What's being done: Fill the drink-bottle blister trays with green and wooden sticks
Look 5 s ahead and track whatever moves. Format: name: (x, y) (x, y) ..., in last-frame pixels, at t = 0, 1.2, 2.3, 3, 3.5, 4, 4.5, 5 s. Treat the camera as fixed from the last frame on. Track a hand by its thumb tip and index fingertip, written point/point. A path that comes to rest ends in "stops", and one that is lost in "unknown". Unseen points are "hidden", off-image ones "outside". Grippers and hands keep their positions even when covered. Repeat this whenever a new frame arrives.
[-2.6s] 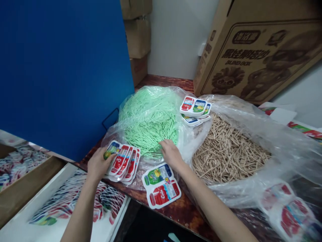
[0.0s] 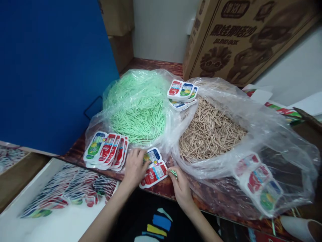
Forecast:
green and red drink-print pouch: (152, 167) (150, 167) (148, 167) (154, 170) (154, 171) (156, 169) (158, 172) (166, 165)
bunch of green sticks: (173, 173) (175, 164) (173, 166) (176, 160) (155, 131) (156, 132) (160, 142) (159, 154)
left hand: (148, 159)/(147, 154) (140, 156)/(143, 158) (136, 157)/(138, 155) (144, 160)/(147, 159) (143, 160)/(145, 160) (146, 157)/(148, 158) (152, 158)/(153, 158) (153, 153)/(155, 151)
right hand: (171, 172)/(168, 173) (171, 163)/(166, 165) (169, 166)/(163, 165) (171, 159)/(165, 160) (154, 134)/(153, 134) (154, 124)/(154, 126) (161, 133)/(162, 133) (165, 147)/(161, 134)

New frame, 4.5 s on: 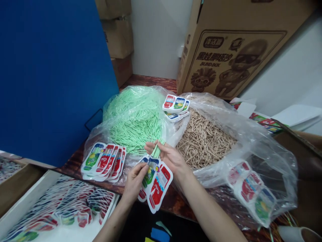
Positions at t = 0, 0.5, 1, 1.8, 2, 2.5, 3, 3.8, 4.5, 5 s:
green and red drink-print pouch: (154, 180) (161, 173) (162, 188) (172, 183) (166, 180) (161, 178) (159, 177) (160, 178) (160, 177) (155, 177)
bunch of green sticks: (156, 151) (155, 162) (154, 176) hidden hidden hidden hidden hidden hidden hidden
bunch of wooden sticks: hidden hidden hidden hidden hidden hidden hidden hidden (217, 138) (188, 160)
left hand: (149, 167)/(150, 167) (149, 161)/(152, 160) (159, 183)/(159, 181) (179, 182)/(174, 185) (170, 177)/(166, 182) (167, 176)/(162, 179) (166, 175)/(161, 176) (165, 175)/(159, 177) (165, 176)/(159, 178) (159, 174)/(156, 172)
right hand: (157, 142)/(158, 143) (160, 155)/(157, 144) (165, 171)/(156, 161) (178, 173)/(184, 185) (198, 159)/(195, 164) (196, 144)/(207, 142) (204, 147)/(209, 148) unknown

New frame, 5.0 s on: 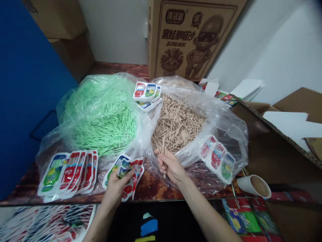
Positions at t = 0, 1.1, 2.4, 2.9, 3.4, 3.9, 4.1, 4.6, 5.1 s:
green and red drink-print pouch: (131, 175) (134, 174) (141, 175) (142, 177) (142, 178) (147, 177) (148, 177) (148, 173) (141, 171)
bunch of wooden sticks: (163, 148) (167, 176) (165, 157) (171, 148) (170, 148) (164, 152) (158, 153) (155, 161) hidden
left hand: (134, 171)/(132, 169) (139, 173)/(136, 173) (144, 172)/(142, 176) (144, 174)/(143, 176) (146, 175)/(145, 175) (148, 175)/(145, 180) (150, 175)/(146, 178) (145, 170)/(143, 172) (139, 169)/(139, 170)
right hand: (159, 152)/(159, 152) (162, 174)/(158, 176) (163, 153)/(159, 156) (172, 151)/(169, 154) (170, 148)/(170, 151) (163, 142)/(163, 143) (159, 142)/(159, 146) (153, 159)/(150, 156) (151, 168)/(146, 168)

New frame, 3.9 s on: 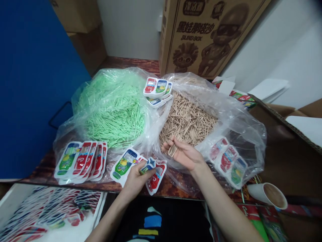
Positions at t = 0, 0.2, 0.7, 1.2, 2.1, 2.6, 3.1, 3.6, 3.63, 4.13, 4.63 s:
green and red drink-print pouch: (153, 173) (155, 173) (155, 169) (149, 165) (64, 159) (69, 158) stops
green and red drink-print pouch: (128, 166) (128, 166) (128, 166) (128, 166) (130, 171) (133, 170) (136, 169) stops
bunch of wooden sticks: (173, 149) (167, 150) (164, 157) hidden hidden hidden hidden hidden hidden hidden hidden
left hand: (155, 171)/(152, 175) (157, 171)/(153, 173) (152, 165)/(150, 167) (147, 163)/(147, 165) (62, 152)/(57, 151) (125, 162)/(123, 158) (126, 163)/(131, 157) (122, 162)/(126, 162) (122, 161)/(126, 162) (125, 161)/(128, 161) (126, 160)/(128, 161)
right hand: (173, 140)/(173, 141) (169, 140)/(168, 143) (162, 155)/(160, 152) (160, 164)/(155, 164) (144, 161)/(142, 162) (142, 164)/(140, 157) (144, 158)/(139, 151) (141, 153)/(142, 158) (139, 151)/(141, 156) (139, 132)/(134, 134) (136, 127)/(136, 128)

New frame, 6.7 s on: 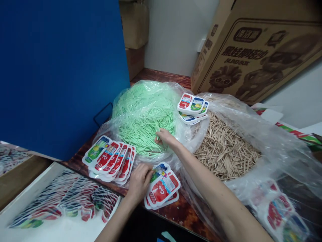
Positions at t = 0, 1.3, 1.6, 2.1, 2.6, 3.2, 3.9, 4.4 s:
green and red drink-print pouch: (162, 183) (153, 172) (171, 182) (159, 180) (163, 188) (183, 209) (187, 194) (187, 196)
bunch of green sticks: (158, 138) (187, 197) (187, 198) (187, 196) (188, 195) (210, 176) (183, 177) hidden
left hand: (153, 171)/(153, 173) (161, 171)/(158, 169) (161, 168)/(158, 166) (157, 169)/(154, 173) (157, 173)/(158, 174) (176, 189)/(178, 193) (174, 179)/(177, 177) (183, 193)/(177, 194)
right hand: (157, 134)/(155, 136) (183, 195)/(179, 198) (182, 195)/(176, 195) (182, 194)/(178, 198) (183, 194)/(178, 198) (205, 171)/(201, 172) (196, 183)/(191, 169) (195, 192)/(189, 181)

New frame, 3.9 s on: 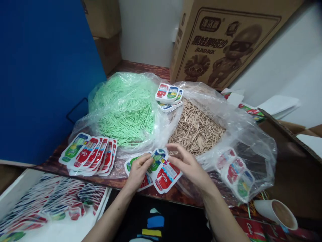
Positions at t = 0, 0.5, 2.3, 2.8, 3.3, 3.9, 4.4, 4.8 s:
green and red drink-print pouch: (163, 169) (163, 170) (157, 166) (159, 166) (159, 166) (150, 166) (142, 162) (141, 163)
bunch of wooden sticks: hidden hidden hidden (205, 135) (211, 130) (166, 168) (170, 174) (173, 172)
left hand: (153, 160)/(156, 158) (161, 170)/(157, 172) (159, 165)/(156, 167) (162, 166)/(158, 168) (161, 166)/(157, 167) (155, 165)/(157, 160) (148, 160)/(148, 156) (146, 160)/(145, 159)
right hand: (167, 158)/(164, 147) (169, 166)/(163, 158) (202, 131)/(202, 133) (204, 131)/(207, 132) (209, 132)/(210, 133) (163, 172)/(161, 177) (167, 173)/(162, 175) (168, 171)/(164, 173)

